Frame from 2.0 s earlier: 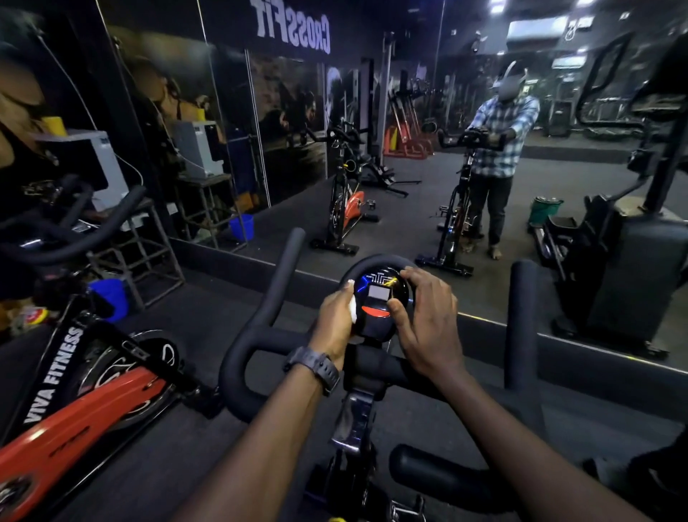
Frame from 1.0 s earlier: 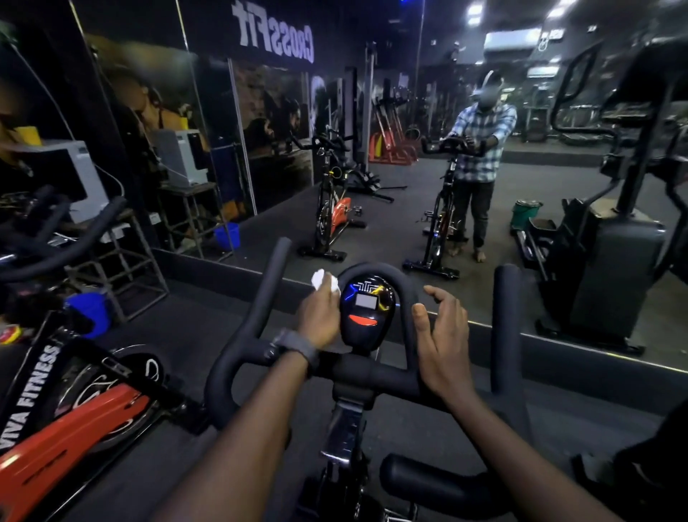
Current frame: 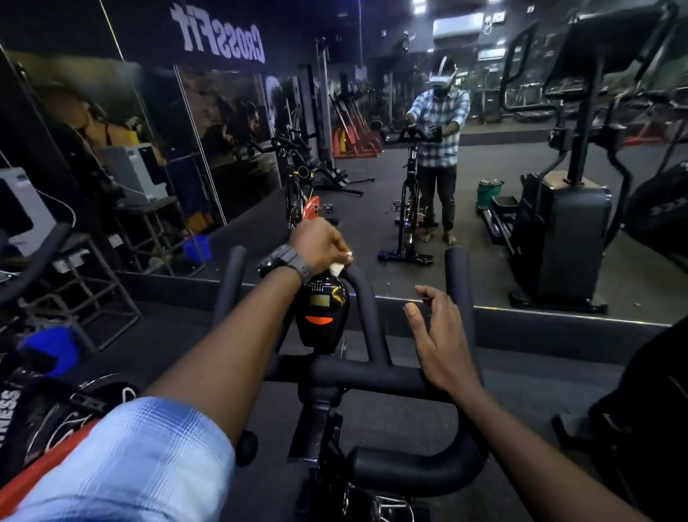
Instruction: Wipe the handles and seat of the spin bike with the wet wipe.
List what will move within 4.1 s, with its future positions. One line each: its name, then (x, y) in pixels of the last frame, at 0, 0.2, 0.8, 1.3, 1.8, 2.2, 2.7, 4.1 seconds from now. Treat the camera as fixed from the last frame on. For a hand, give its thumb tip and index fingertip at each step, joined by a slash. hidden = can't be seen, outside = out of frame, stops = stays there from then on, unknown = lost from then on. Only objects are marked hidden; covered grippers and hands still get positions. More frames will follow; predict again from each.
white wet wipe: (338, 267) (368, 291) (339, 368) (217, 365) (204, 366) (203, 405) (181, 437) (188, 409)
left hand: (353, 260)/(348, 256) (384, 283)/(381, 275) (343, 395)/(349, 387) (222, 358)/(220, 353) (208, 352)/(206, 350) (210, 389)/(209, 389) (182, 426)/(188, 420) (193, 395)/(197, 395)
right hand: (411, 305)/(416, 289) (413, 304)/(416, 289) (345, 356)/(350, 332) (285, 365)/(280, 357) (279, 359)/(280, 353) (280, 361)/(279, 352) (278, 360)/(280, 346) (237, 359)/(225, 355)

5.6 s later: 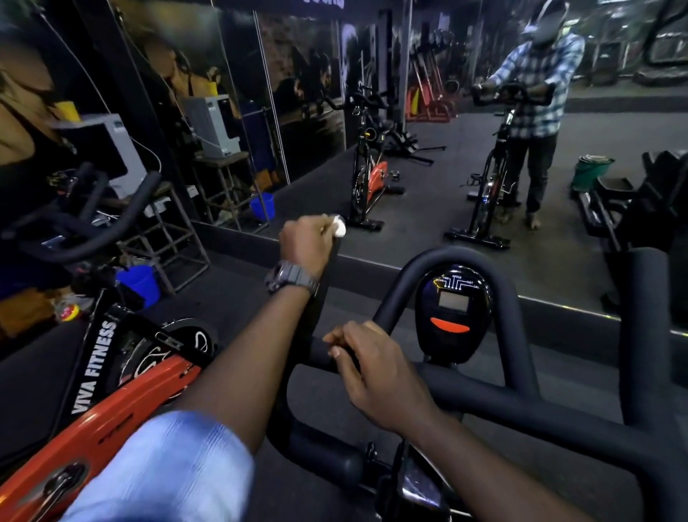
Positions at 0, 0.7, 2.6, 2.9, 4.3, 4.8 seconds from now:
white wet wipe: (339, 226) (344, 234) hidden (290, 387) (281, 348) (421, 433)
right hand: (335, 349)/(330, 346) (348, 297)/(343, 276) (338, 299)/(342, 279) (336, 302)/(339, 283) (332, 310)/(334, 293) (345, 321)/(342, 306)

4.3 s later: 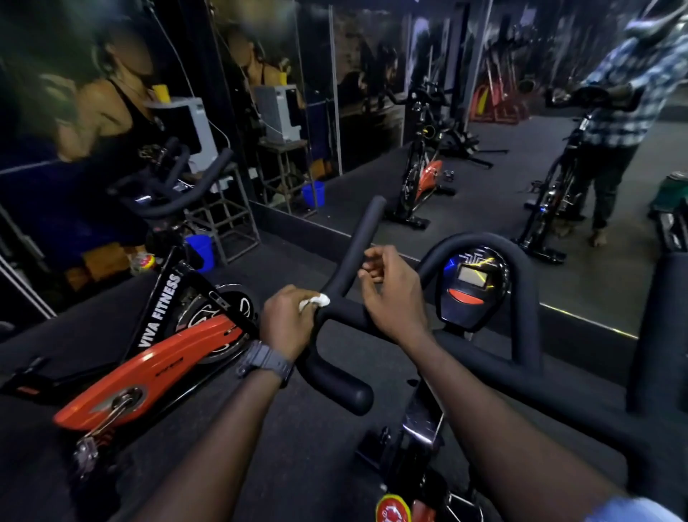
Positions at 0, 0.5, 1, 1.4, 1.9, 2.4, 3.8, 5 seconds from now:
white wet wipe: (316, 301) (425, 382) (428, 407) (431, 427) outside hidden outside hidden
left hand: (313, 305)/(322, 298) (417, 386)/(422, 379) (460, 428)/(453, 431) (414, 458)/(431, 435) outside unknown
right hand: (363, 273)/(367, 258) (373, 284)/(372, 270) (450, 369)/(439, 361) (485, 433)/(472, 421) outside unknown

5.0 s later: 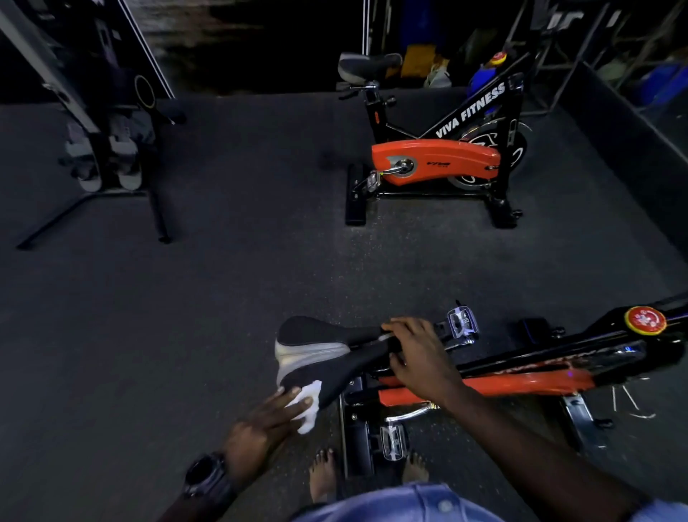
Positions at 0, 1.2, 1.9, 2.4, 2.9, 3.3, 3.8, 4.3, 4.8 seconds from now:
white wet wipe: (306, 405) (274, 358) (303, 324) (326, 364) (335, 341) (307, 357) (279, 214) outside outside
left hand: (297, 426)/(311, 417) (274, 366)/(280, 361) (321, 335)/(324, 335) (327, 388)/(334, 379) (330, 359)/(346, 349) (299, 373)/(317, 362) (275, 217)/(273, 219) outside outside
right hand: (395, 357)/(385, 326) (381, 366)/(371, 339) (384, 362)/(371, 337) (397, 353)/(379, 332) (355, 356)/(352, 338) (345, 350)/(347, 334) (312, 240)/(319, 226) outside outside

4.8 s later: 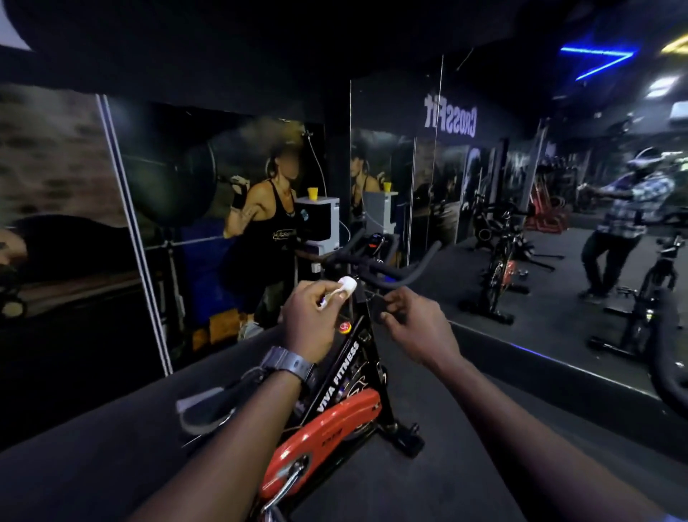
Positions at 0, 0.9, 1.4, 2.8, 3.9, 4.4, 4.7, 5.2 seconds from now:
white wet wipe: (344, 287) (372, 260) (382, 280) (381, 279) (374, 281) (368, 284) (379, 288) (389, 288)
left hand: (341, 293)/(342, 290) (366, 261)/(369, 261) (378, 283)/(383, 280) (378, 278)/(380, 281) (372, 281)/(376, 276) (368, 281)/(365, 277) (388, 290)/(380, 283) (387, 287)/(387, 276)
right hand: (383, 317)/(385, 303) (390, 264)/(393, 259) (391, 270)/(394, 268) (393, 269)/(395, 268) (393, 268)/(395, 269) (394, 270)/(395, 269) (394, 270)/(395, 270) (409, 269)/(413, 275)

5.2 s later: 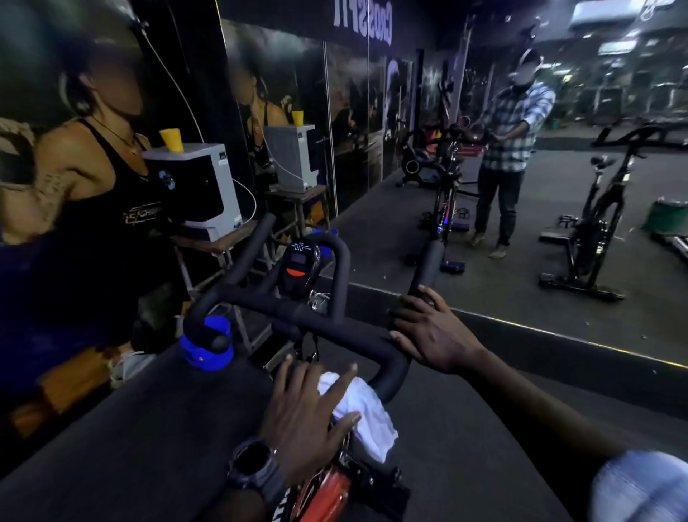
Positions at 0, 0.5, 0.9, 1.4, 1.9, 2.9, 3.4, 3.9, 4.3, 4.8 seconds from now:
white wet wipe: (361, 411) (382, 398) (395, 376) (385, 381) (365, 351) (412, 339) (417, 321) (427, 252) (413, 272) (405, 297)
left hand: (355, 413)/(348, 369) (382, 410)/(364, 364) (405, 374)/(398, 350) (390, 402)/(392, 367) (359, 332)/(353, 324) (424, 365)/(429, 353) (426, 365)/(430, 333) (431, 272)/(427, 241) (422, 262)/(435, 270) (412, 306)/(423, 314)
right hand: (393, 330)/(399, 332) (398, 326)/(399, 315) (399, 326)/(399, 317) (399, 326)/(401, 319) (402, 324)/(402, 320) (417, 305)/(415, 270) (444, 285)/(417, 269) (448, 265)/(445, 243) (452, 280)/(441, 259) (449, 272)/(442, 258)

